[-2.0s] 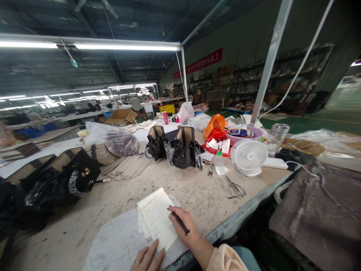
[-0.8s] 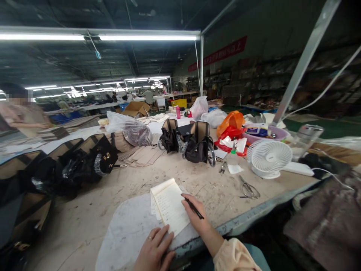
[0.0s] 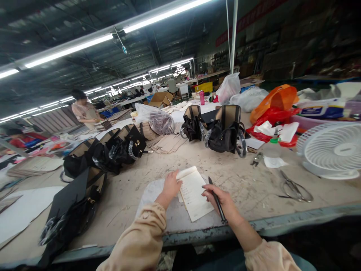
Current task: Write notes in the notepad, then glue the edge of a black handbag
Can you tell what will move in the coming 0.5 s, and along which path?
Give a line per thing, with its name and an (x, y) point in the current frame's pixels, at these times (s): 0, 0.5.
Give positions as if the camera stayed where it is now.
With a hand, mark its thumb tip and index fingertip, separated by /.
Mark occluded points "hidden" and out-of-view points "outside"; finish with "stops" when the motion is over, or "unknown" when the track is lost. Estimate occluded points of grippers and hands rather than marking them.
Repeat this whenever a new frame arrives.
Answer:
black pen: (217, 199) (222, 190)
right hand: (206, 193)/(203, 189) (210, 188)/(213, 179)

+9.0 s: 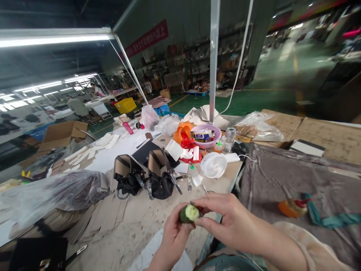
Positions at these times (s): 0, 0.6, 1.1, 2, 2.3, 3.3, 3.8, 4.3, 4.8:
green cucumber piece: (189, 214) (198, 221) (199, 222) (194, 217) (199, 221) (189, 214) (194, 218) (197, 222) (198, 224)
left hand: (192, 223)/(189, 206) (201, 229)/(200, 212) (199, 228)/(201, 216) (197, 223)/(195, 211) (191, 221)/(197, 211) (190, 214)/(198, 213) (195, 226)/(201, 218) (196, 233)/(201, 225) (197, 234)/(201, 223)
right hand: (200, 221)/(191, 216) (210, 221)/(205, 223) (217, 215)/(202, 209) (220, 209)/(209, 203) (247, 248)/(223, 221) (212, 205)/(210, 181) (205, 206)/(201, 186) (210, 215)/(199, 184) (209, 213)/(191, 189)

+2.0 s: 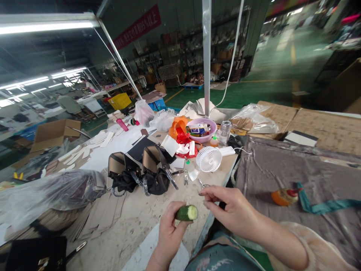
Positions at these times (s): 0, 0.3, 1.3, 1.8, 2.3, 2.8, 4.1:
green cucumber piece: (186, 213) (191, 216) (181, 210) (186, 214) (187, 218) (188, 219) (192, 224)
left hand: (189, 218)/(186, 207) (183, 217)/(188, 206) (181, 210)/(190, 208) (185, 222)/(193, 213) (187, 229)/(193, 219) (188, 229)/(193, 218) (194, 230)/(193, 218)
right hand: (210, 204)/(200, 198) (237, 239)/(215, 215) (202, 201)/(201, 177) (195, 202)/(190, 183) (200, 211)/(188, 181) (200, 208)/(181, 186) (208, 221)/(190, 208)

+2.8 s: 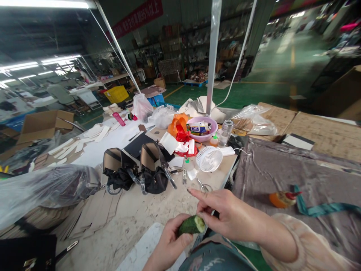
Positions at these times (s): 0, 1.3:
right hand: (205, 213)/(185, 190) (214, 229)/(195, 214)

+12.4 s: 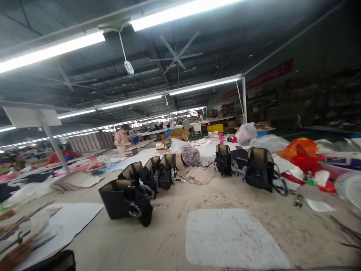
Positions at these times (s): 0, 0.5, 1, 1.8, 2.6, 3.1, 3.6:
black handbag with wrapped handles: hidden hidden (243, 226) (246, 220) (265, 226) (291, 231) (277, 235)

